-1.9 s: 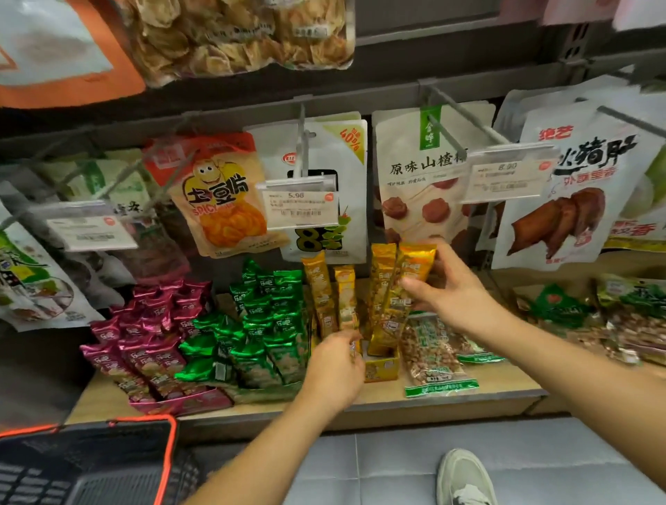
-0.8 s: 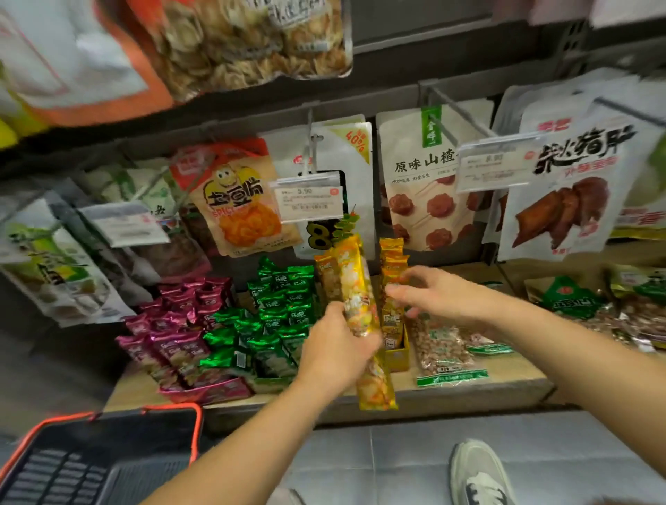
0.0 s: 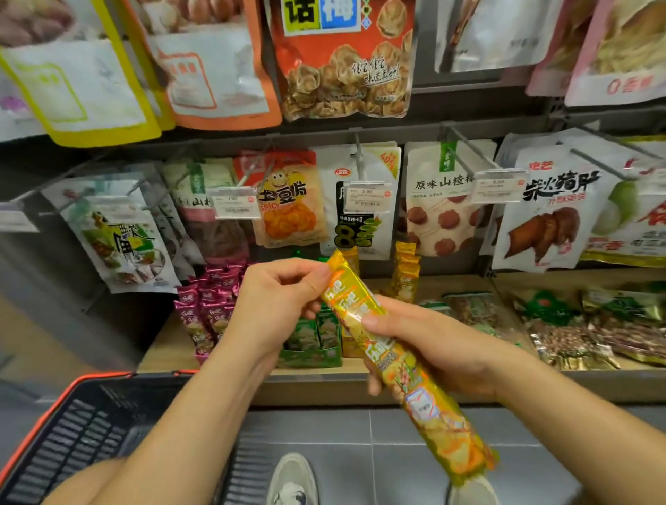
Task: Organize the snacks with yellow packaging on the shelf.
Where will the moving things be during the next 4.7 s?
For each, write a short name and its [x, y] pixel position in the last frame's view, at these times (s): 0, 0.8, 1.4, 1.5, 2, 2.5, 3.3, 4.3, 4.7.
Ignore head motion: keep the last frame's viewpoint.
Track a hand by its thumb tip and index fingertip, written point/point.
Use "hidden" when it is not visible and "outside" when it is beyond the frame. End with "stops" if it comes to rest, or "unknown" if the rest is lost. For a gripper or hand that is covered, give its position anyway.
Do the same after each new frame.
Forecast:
long yellow snack pack: [404, 370] [376, 312] [353, 321] [343, 312] [319, 292] [321, 288] [355, 300] [386, 278] [384, 276]
long yellow snack pack: [350, 264] [350, 264] [350, 264] [350, 264] [350, 264] [350, 264] [350, 264] [350, 264] [362, 282]
left hand: [327, 270]/[340, 272] [335, 273]/[342, 273] [274, 247]/[292, 251] [262, 243]/[282, 246] [229, 236]/[246, 248] [267, 255]/[266, 227] [317, 278]/[314, 265] [377, 261]/[380, 248] [353, 257]/[356, 254]
right hand: [357, 321]/[336, 300] [356, 330]/[355, 300] [353, 360]/[345, 336] [353, 349]/[346, 328] [385, 335]/[363, 309] [387, 316]/[362, 310] [395, 360]/[403, 341] [407, 290]/[405, 258] [417, 289]/[419, 258]

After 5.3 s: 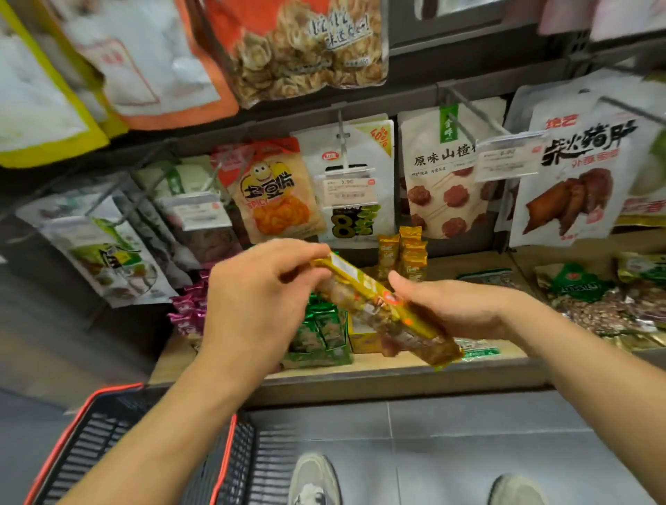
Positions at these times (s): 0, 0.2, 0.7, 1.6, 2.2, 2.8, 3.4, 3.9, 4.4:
long yellow snack pack: [383, 308] [371, 414] [339, 450] [320, 443] [358, 418] [477, 347] [406, 323] [388, 351] [357, 358]
left hand: [326, 265]/[332, 244] [306, 272]/[299, 251] [300, 289]/[308, 290] [314, 272]/[321, 267] [406, 358]/[397, 342] [420, 402]/[414, 374] [332, 337]/[322, 300] [322, 315]/[308, 292] [281, 277]/[292, 289]
right hand: [386, 278]/[373, 331] [408, 306]/[418, 363] [413, 355]/[406, 368] [392, 344]/[382, 378] [375, 325]/[358, 299] [529, 234]/[511, 263] [488, 299]/[479, 280] [440, 321]/[460, 323] [411, 358]/[399, 358]

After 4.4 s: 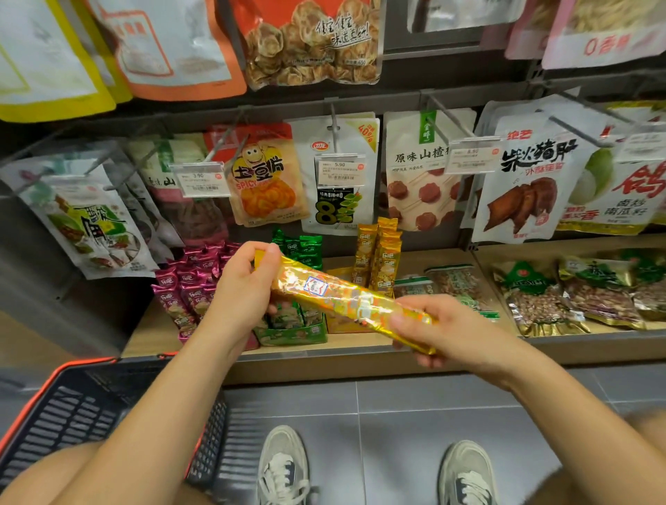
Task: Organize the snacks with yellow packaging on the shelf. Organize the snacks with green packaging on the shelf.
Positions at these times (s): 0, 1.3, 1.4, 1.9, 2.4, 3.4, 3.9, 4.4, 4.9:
long yellow snack pack: [346, 301] [363, 261] [366, 248] [373, 254] [352, 250] stops
long green snack pack: hidden hidden hidden hidden [310, 303] [299, 280] [321, 297] [323, 301] [305, 283]
left hand: [274, 246]/[283, 258] [365, 248]/[363, 227] [363, 245]/[363, 226] [362, 248]/[370, 229] [303, 272]/[305, 260] [277, 238]/[285, 238] [232, 219]/[237, 240] [241, 234]/[240, 223] [250, 225]/[263, 226]
right hand: [386, 315]/[374, 319] [385, 298]/[395, 295] [385, 298]/[397, 292] [387, 302]/[391, 294] [333, 308]/[329, 290] [291, 333]/[289, 306] [334, 350]/[337, 330] [339, 294]/[329, 326] [321, 322]/[322, 295]

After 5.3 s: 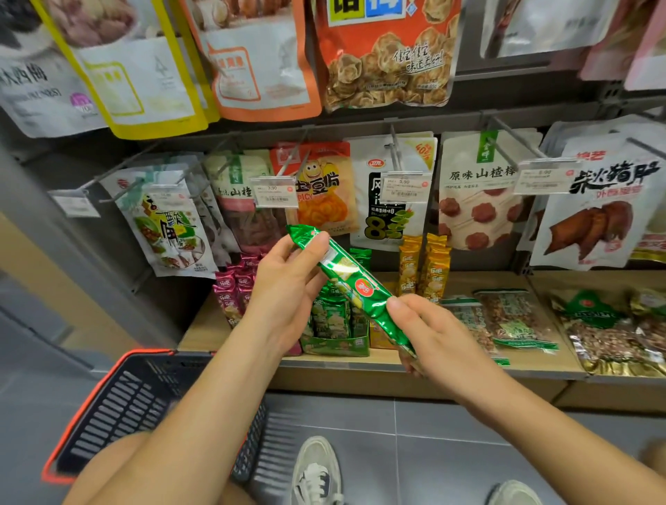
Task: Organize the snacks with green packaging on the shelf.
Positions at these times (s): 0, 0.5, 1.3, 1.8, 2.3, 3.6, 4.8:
long green snack pack: [356, 287] [349, 291] [399, 299] [396, 308] [384, 347] [376, 335] [366, 286]
left hand: [323, 233]/[324, 232] [356, 274]/[355, 272] [380, 390]/[381, 361] [334, 374]/[350, 353] [390, 371]/[383, 336] [333, 264]/[319, 292] [353, 257]/[353, 237]
right hand: [388, 297]/[380, 323] [368, 276]/[360, 294] [418, 236]/[406, 241] [414, 254]/[415, 246] [387, 267]/[365, 275] [387, 351]/[400, 372] [438, 359]/[441, 348]

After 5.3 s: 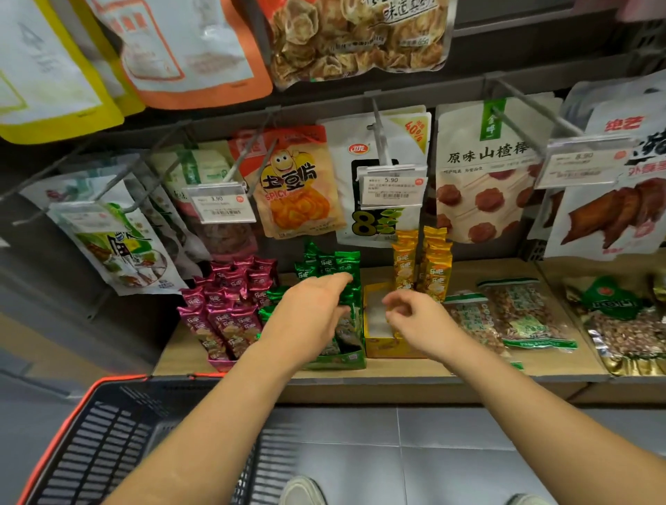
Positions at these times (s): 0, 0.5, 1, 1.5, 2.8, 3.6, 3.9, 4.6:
long green snack pack: [343, 321] [335, 323] [339, 329] [349, 340] hidden hidden hidden hidden
long green snack pack: hidden [349, 301] [355, 307] [374, 280] [408, 451] [446, 484] [458, 486] [388, 431]
left hand: [349, 303]/[351, 269] [335, 302]/[333, 283] [328, 311]/[337, 298] [331, 331]/[354, 297] [341, 321]/[352, 316] [368, 334]/[381, 335] [355, 321]/[354, 340] [280, 269]/[305, 295]
right hand: [388, 311]/[379, 301] [344, 298]/[350, 277] [359, 306]/[362, 292] [380, 268]/[378, 241] [377, 330]/[332, 331] [360, 361]/[365, 355] [354, 377]/[347, 355] [350, 402]/[358, 433]

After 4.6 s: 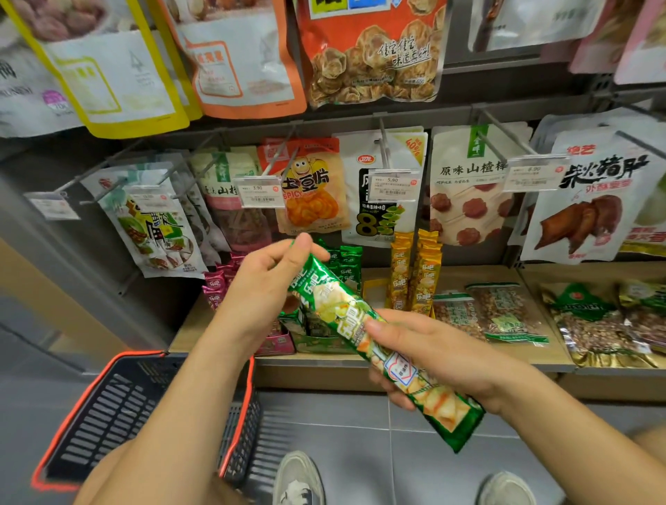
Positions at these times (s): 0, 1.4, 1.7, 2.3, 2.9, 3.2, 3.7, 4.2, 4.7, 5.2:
long green snack pack: [383, 349] [361, 317] [361, 318] [272, 270] [323, 287] [330, 284] [369, 346] [405, 290] [356, 266] [351, 298]
left hand: [310, 235]/[325, 259] [355, 266]/[351, 263] [360, 267]/[355, 262] [228, 225]/[237, 237] [269, 241]/[265, 259] [275, 240]/[275, 241] [372, 324]/[380, 296] [347, 304]/[355, 279] [335, 309]/[355, 294] [341, 306]/[343, 288]
right hand: [358, 325]/[362, 348] [362, 305]/[340, 323] [358, 319]/[357, 333] [363, 342]/[356, 329] [385, 344]/[383, 304] [393, 338]/[406, 335] [363, 338]/[351, 281] [411, 273]/[412, 241] [365, 257]/[364, 234] [358, 293]/[348, 281]

